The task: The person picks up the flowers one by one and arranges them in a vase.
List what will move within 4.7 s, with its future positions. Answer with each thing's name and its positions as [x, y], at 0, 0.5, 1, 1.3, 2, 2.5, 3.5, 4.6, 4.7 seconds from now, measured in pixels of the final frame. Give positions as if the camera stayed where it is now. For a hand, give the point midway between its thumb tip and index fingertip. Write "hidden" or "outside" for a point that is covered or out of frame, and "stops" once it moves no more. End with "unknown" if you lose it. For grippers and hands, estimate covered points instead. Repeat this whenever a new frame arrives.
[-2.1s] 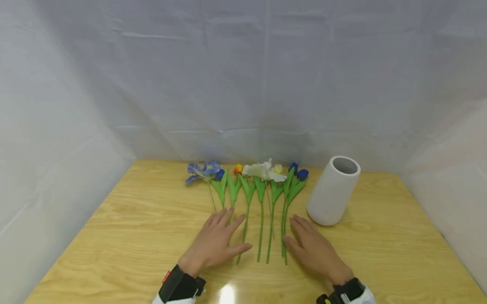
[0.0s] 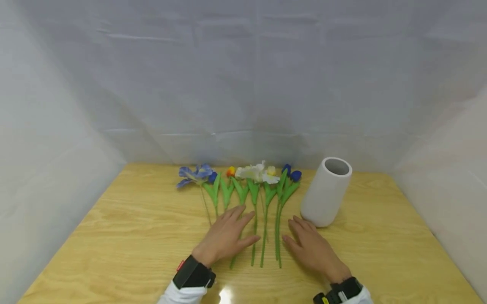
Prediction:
blue tulip: [281, 191] [281, 191] [281, 191] [281, 191] [281, 191] [281, 189] [281, 173] [269, 162] [269, 163]
left hand: [250, 222] [258, 221] [267, 219] [270, 218] [272, 208] [271, 210] [275, 198] [267, 189] [267, 189]
right hand: [279, 225] [286, 229] [295, 232] [302, 234] [311, 237] [312, 237] [320, 229] [322, 209] [322, 208]

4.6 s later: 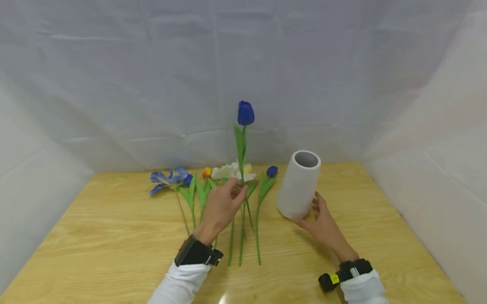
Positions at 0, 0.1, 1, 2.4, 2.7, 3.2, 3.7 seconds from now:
blue tulip: [241, 160] [241, 161] [244, 162] [247, 144] [242, 134] [246, 110] [263, 100]
left hand: [240, 187] [240, 188] [240, 189] [248, 172] [249, 161] [259, 141] [275, 127]
right hand: [298, 202] [298, 201] [294, 192] stops

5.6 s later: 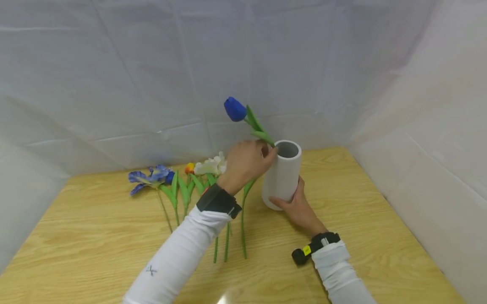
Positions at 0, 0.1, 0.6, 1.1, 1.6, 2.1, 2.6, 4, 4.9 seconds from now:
blue tulip: [245, 193] [245, 193] [245, 193] [245, 193] [245, 193] [245, 193] [245, 192] [233, 167] [188, 143]
left hand: [264, 154] [263, 159] [254, 165] [240, 179] [236, 193] [235, 202] [236, 208] [229, 184] [208, 162]

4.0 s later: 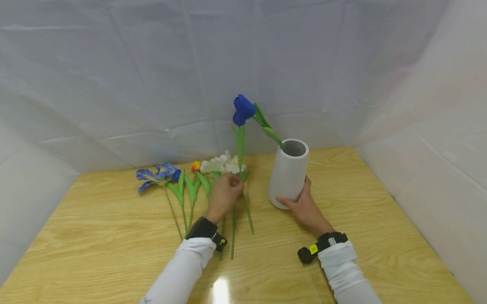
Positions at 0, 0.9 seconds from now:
blue tulip: [240, 165] [198, 140]
left hand: [236, 182] [216, 159]

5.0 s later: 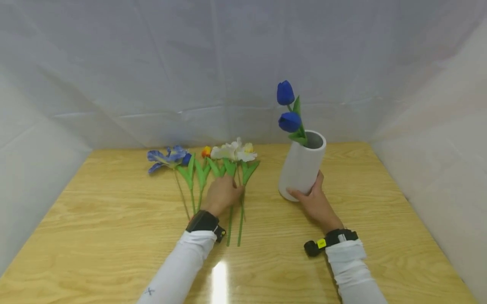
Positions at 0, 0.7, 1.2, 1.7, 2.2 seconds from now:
white iris: [237, 160] [236, 155] [235, 137] [237, 113] [240, 99]
left hand: [233, 191] [232, 185] [235, 169] [245, 157] [259, 148]

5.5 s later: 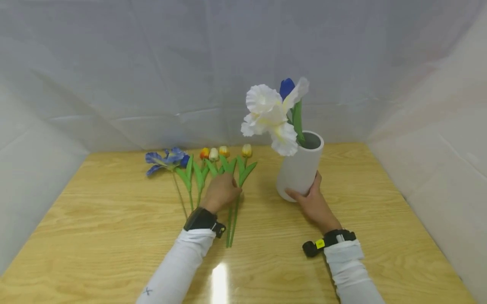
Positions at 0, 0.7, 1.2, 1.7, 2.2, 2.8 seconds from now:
pale yellow tulip: [242, 179] [242, 179] [241, 179] [242, 166] [235, 140] [228, 127]
left hand: [232, 190] [231, 197] [234, 197] [234, 185] [231, 163] [237, 155]

